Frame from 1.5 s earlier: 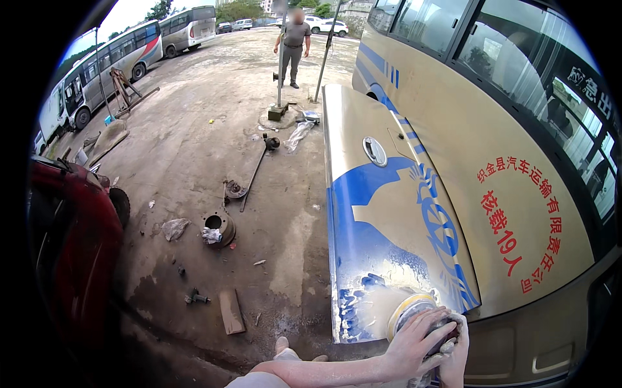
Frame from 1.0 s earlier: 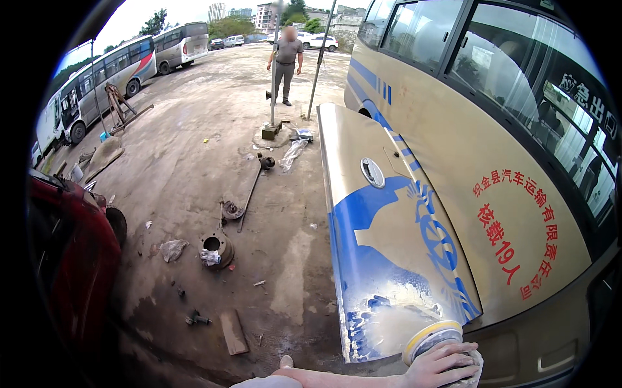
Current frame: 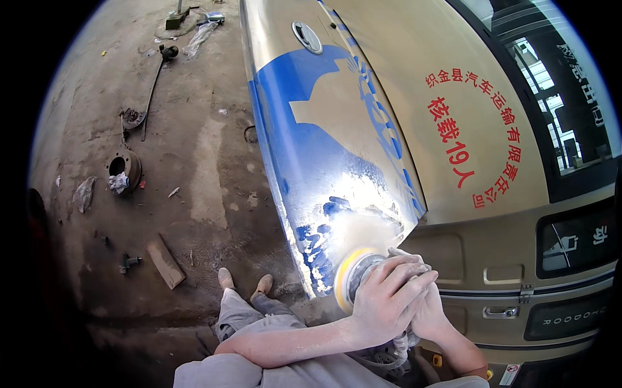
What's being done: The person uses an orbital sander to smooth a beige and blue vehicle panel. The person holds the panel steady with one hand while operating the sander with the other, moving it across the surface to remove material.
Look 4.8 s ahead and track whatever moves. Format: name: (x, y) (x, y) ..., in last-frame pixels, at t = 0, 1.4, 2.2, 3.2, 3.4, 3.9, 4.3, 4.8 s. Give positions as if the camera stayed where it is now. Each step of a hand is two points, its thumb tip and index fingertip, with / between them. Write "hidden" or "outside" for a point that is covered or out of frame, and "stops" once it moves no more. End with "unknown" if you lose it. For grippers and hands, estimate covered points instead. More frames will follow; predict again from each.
orbital sander with yellow pad: (369, 281) (342, 289) (425, 265) (386, 249) (397, 252) (385, 245) (393, 245) (399, 254)
left hand: (419, 291)/(432, 272) (384, 301)/(393, 285) (444, 295)/(464, 264) (433, 238)/(431, 219) (434, 246)/(434, 229) (434, 249)/(432, 225) (439, 247)/(436, 224) (443, 254)/(443, 231)
right hand: (402, 285)/(393, 266) (363, 300)/(358, 277) (451, 296)/(446, 265) (406, 251)/(402, 233) (408, 258)/(404, 241) (408, 261)/(399, 244) (411, 262)/(402, 242) (417, 266)/(411, 241)

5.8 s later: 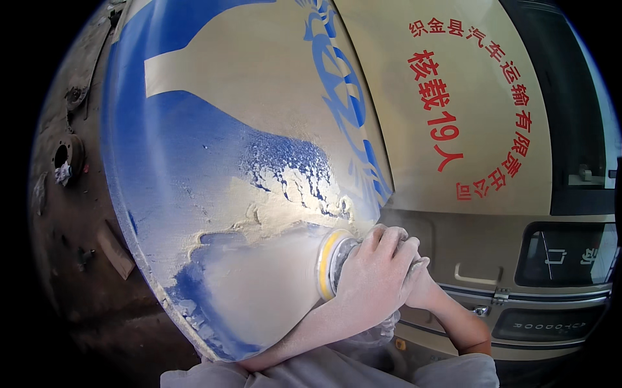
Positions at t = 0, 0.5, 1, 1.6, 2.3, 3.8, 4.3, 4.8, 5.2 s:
orbital sander with yellow pad: (349, 266) (351, 279) (338, 271) (351, 272) (324, 288) (292, 275) (314, 273) (288, 277) (313, 259)
left hand: (413, 270)/(412, 241) (415, 282)/(416, 252) (412, 279)/(417, 247) (415, 277)/(421, 250) (402, 308)/(415, 276) (383, 320)/(376, 269) (384, 315)/(381, 267) (380, 321)/(376, 274) (386, 308)/(384, 261)
right hand: (372, 290)/(369, 254) (377, 290)/(374, 254) (373, 294)/(366, 255) (378, 290)/(376, 257) (357, 314)/(349, 282) (328, 291)/(320, 257) (333, 284)/(323, 255) (323, 295)/(316, 254) (333, 278)/(335, 238)

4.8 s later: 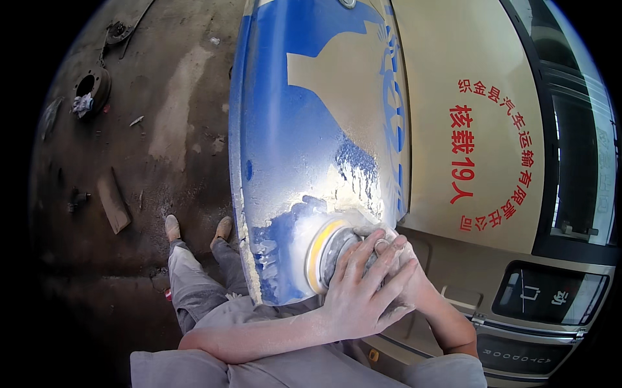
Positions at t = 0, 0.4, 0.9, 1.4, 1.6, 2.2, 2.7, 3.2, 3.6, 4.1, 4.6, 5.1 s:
orbital sander with yellow pad: (339, 257) (359, 246) (339, 256) (329, 251) (357, 255) (355, 251) (357, 251) (328, 264) (327, 268) (346, 252) (404, 305) (385, 322)
left hand: (406, 302)/(417, 260) (411, 293)/(422, 252) (393, 291)/(410, 255) (376, 276)/(392, 233) (388, 265)/(404, 232) (260, 232)/(250, 180) (229, 228)/(243, 216) (232, 231)/(243, 216) (227, 234)/(236, 220) (225, 232)/(239, 218) (310, 280)/(338, 230) (334, 282)/(361, 237)
right hand: (366, 275)/(366, 242) (372, 264)/(377, 233) (362, 279)/(364, 238) (364, 247)/(355, 223) (395, 247)/(384, 232) (349, 271)/(383, 229) (351, 269)/(379, 225) (334, 285)/(363, 236) (333, 292)/(360, 241) (339, 277)/(373, 226) (381, 321)/(425, 313) (367, 334)/(402, 326)

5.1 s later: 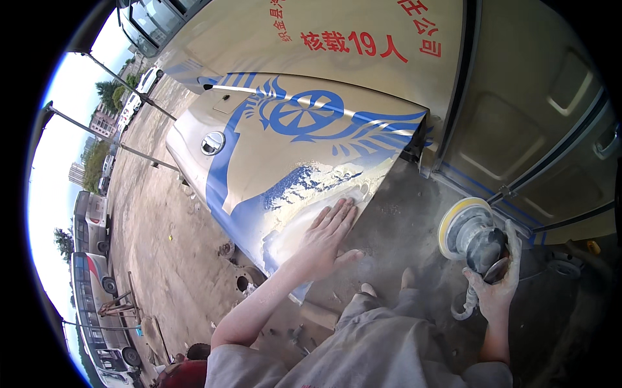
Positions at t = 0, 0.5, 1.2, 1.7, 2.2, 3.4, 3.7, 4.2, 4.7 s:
orbital sander with yellow pad: (475, 241) (441, 260) (429, 280) (428, 273) (431, 277) (325, 257) (300, 248) (308, 259) (312, 276)
left hand: (362, 254)/(351, 205) (308, 291)/(302, 242) (328, 275)/(336, 223) (334, 266)/(344, 215) (351, 250)/(358, 198) (276, 282)/(270, 249) (246, 250)/(243, 228) (247, 252)/(252, 230) (244, 252)/(253, 230)
right hand: (463, 272)/(508, 224) (423, 298)/(473, 253) (405, 313)/(461, 279) (405, 304)/(453, 270) (405, 309)/(458, 275) (329, 289)/(335, 233) (306, 275)/(307, 222) (305, 290)/(320, 241) (306, 300)/(321, 249)

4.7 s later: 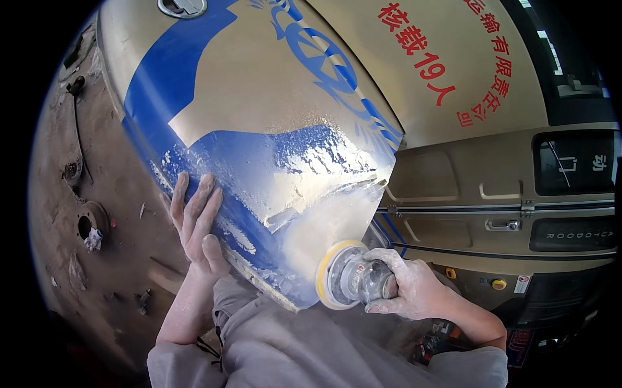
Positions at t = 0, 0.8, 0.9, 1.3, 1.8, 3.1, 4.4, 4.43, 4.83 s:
orbital sander with yellow pad: (357, 277) (335, 274) (317, 257) (325, 252) (349, 268) (347, 231) (371, 206) (370, 205) (365, 205)
left hand: (208, 232)/(215, 188) (208, 232)/(218, 188) (207, 232)/(216, 188) (204, 232)/(213, 189) (207, 233)/(214, 190) (202, 232)/(211, 190) (200, 230)/(200, 185) (198, 231)/(198, 186) (227, 231)/(219, 188)
right hand: (358, 307)/(364, 246) (346, 316)/(342, 250) (334, 304)/(330, 234) (343, 302)/(340, 235) (357, 299)/(357, 239) (357, 257)/(361, 209) (359, 222)/(365, 197) (362, 216)/(369, 196) (368, 221)/(374, 193)

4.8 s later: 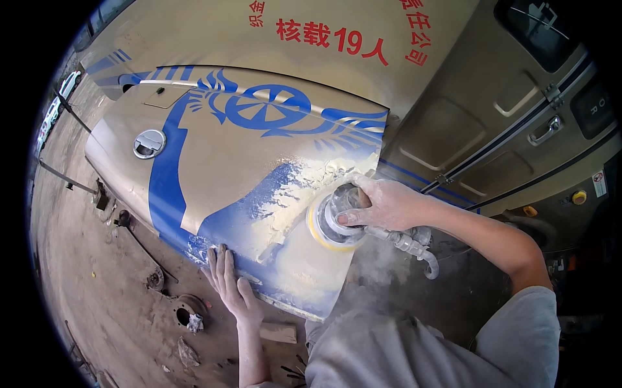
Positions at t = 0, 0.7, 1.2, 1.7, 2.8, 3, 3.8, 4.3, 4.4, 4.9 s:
orbital sander with yellow pad: (341, 213) (462, 212) (452, 220) (443, 217) (437, 210) (435, 211) (353, 222) (341, 218) (344, 217) (351, 222)
left hand: (245, 276)/(230, 250) (351, 253)/(331, 203) (336, 268)/(303, 219) (367, 262)/(339, 212) (359, 265)/(325, 215) (363, 253)/(327, 206) (403, 277)/(371, 222) (403, 259)/(361, 210) (405, 259)/(363, 210) (408, 267)/(369, 218)
right hand: (339, 228)/(355, 196) (458, 255)/(480, 196) (458, 260)/(464, 202) (452, 257)/(459, 199) (453, 251)/(452, 192) (453, 250)/(447, 194) (365, 230)/(366, 204) (352, 202)/(355, 195) (355, 202)/(359, 196) (367, 220)/(361, 203)

